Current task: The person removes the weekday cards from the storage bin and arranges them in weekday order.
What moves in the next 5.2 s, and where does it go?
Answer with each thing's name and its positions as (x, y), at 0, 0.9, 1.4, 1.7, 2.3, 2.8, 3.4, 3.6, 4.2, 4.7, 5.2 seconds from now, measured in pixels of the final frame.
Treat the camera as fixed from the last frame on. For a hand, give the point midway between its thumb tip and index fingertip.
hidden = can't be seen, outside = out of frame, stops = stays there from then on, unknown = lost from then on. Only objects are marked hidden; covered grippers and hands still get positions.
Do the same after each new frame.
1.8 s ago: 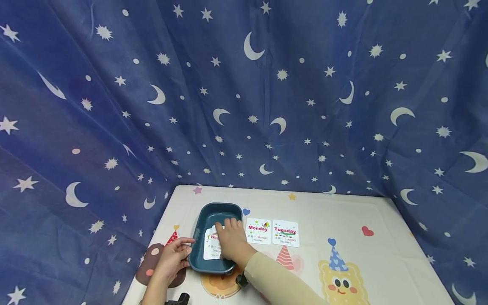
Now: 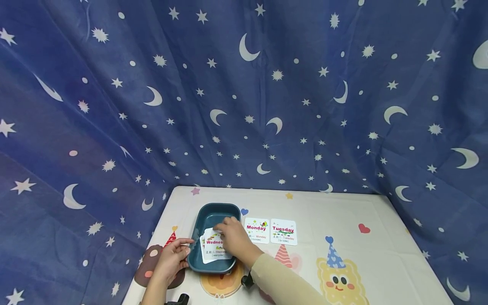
Wednesday card: (217, 244) (220, 236) (224, 233) (227, 233) (238, 230) (248, 229) (267, 229) (273, 230) (286, 231) (296, 232) (305, 231)
right hand: (217, 233) (220, 224) (225, 220) (228, 220) (240, 217) (250, 217) (268, 216) (273, 217) (288, 219) (297, 219) (304, 219)

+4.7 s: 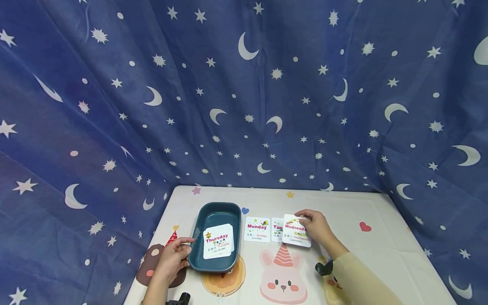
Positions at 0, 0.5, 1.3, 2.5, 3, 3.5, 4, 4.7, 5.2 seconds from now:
Wednesday card: (297, 230) (305, 230) (313, 233) stops
right hand: (297, 218) (305, 218) (313, 223) (311, 224) (312, 224) (313, 223) (314, 220) (310, 214) (302, 213)

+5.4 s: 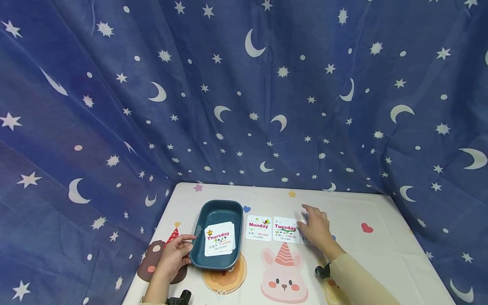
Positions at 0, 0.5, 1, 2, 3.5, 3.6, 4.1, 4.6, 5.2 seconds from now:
right hand: (300, 213) (288, 216) (277, 220) (257, 220) (226, 225) (225, 226) (217, 230) (212, 233) (212, 235)

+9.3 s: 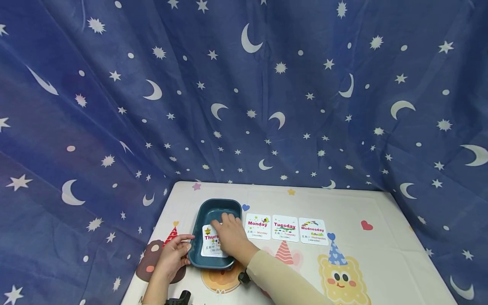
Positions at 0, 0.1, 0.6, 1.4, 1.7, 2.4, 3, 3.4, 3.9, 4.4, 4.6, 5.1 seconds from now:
Thursday card: (217, 240) (217, 240) (217, 240) (216, 240) (215, 238) (220, 234) (231, 234) (241, 235) (248, 237) (255, 242) (257, 245) (256, 252)
right hand: (215, 231) (216, 231) (217, 231) (216, 227) (216, 226) (223, 222) (235, 221) (245, 222) (252, 225) (258, 229) (259, 233) (258, 239)

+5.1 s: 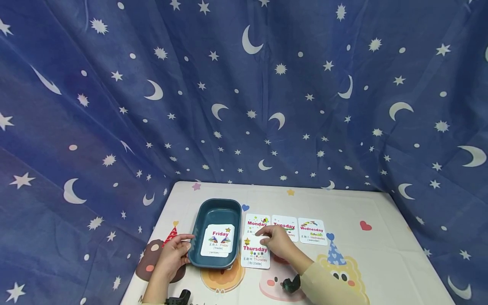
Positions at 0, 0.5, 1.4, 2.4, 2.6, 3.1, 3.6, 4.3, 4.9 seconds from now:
right hand: (257, 239) (258, 242) (261, 244) (260, 243) (260, 243) (260, 242) (261, 239) (256, 232) (250, 227)

